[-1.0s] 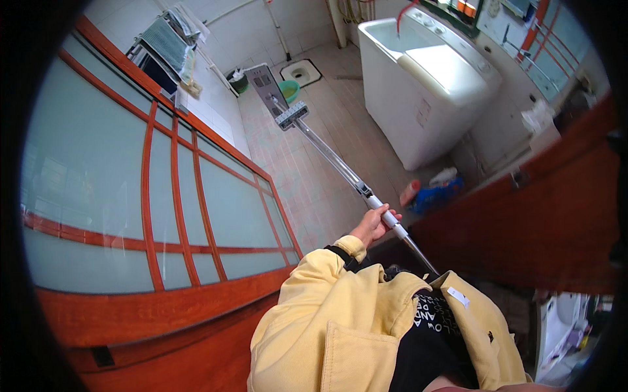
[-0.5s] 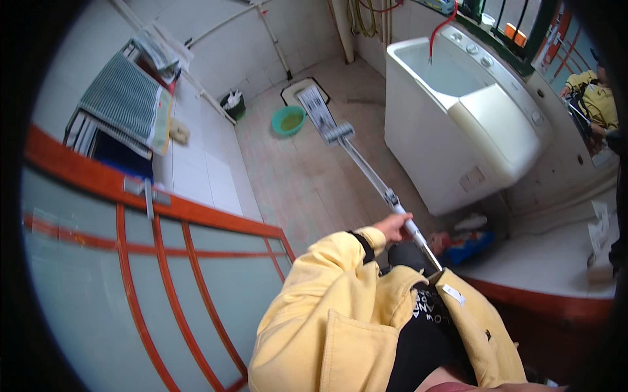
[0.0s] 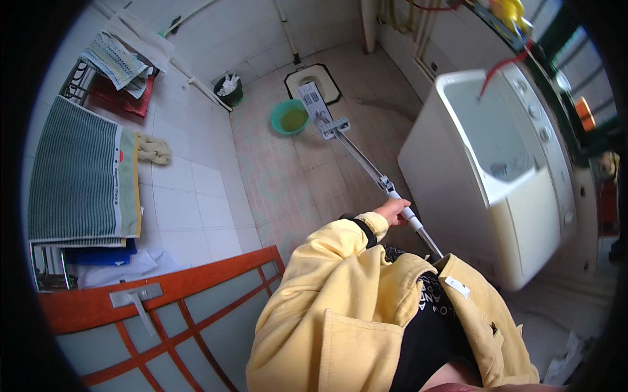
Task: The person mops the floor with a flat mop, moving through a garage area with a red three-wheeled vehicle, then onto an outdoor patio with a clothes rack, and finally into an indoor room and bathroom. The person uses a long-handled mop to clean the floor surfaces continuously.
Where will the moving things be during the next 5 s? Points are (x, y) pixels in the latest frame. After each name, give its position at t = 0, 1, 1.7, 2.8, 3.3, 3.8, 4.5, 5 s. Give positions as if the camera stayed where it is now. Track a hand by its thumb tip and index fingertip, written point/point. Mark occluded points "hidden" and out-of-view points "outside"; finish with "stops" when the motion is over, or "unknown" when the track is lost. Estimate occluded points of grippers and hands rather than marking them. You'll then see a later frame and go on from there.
long-handled flat mop: (387, 186) (402, 103) (412, 66) (433, 56) (431, 56) (421, 55) (423, 52) (411, 44)
left hand: (408, 201)/(407, 204) (423, 127)/(420, 140) (412, 79)/(411, 84) outside (433, 65)/(432, 70) (420, 67)/(422, 70) (424, 65)/(425, 67) (411, 60)/(412, 62)
right hand: (457, 277)/(458, 264) (469, 223)/(473, 217) (434, 98)/(438, 106) (479, 77)/(484, 83) (477, 66)/(482, 72) (455, 57)/(460, 63) (460, 51)/(463, 55) (471, 34)/(471, 45)

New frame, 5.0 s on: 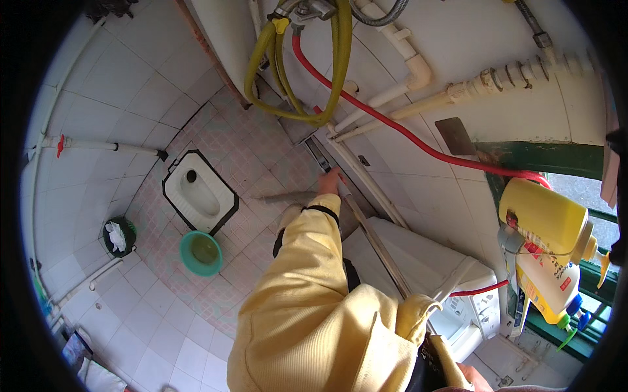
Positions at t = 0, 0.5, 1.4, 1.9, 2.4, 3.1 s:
long-handled flat mop: (349, 200) (360, 213) (348, 213) (358, 220) (365, 215) (341, 217)
left hand: (339, 169)/(340, 174) (348, 180)/(351, 188) (338, 185)/(341, 192) (356, 204)/(358, 209) (368, 204)/(368, 210) (328, 174)/(330, 183)
right hand: (446, 379)/(440, 374) (447, 360)/(448, 357) (430, 360)/(431, 353) (427, 348)/(426, 349) (414, 306)/(425, 300) (420, 379)/(419, 377)

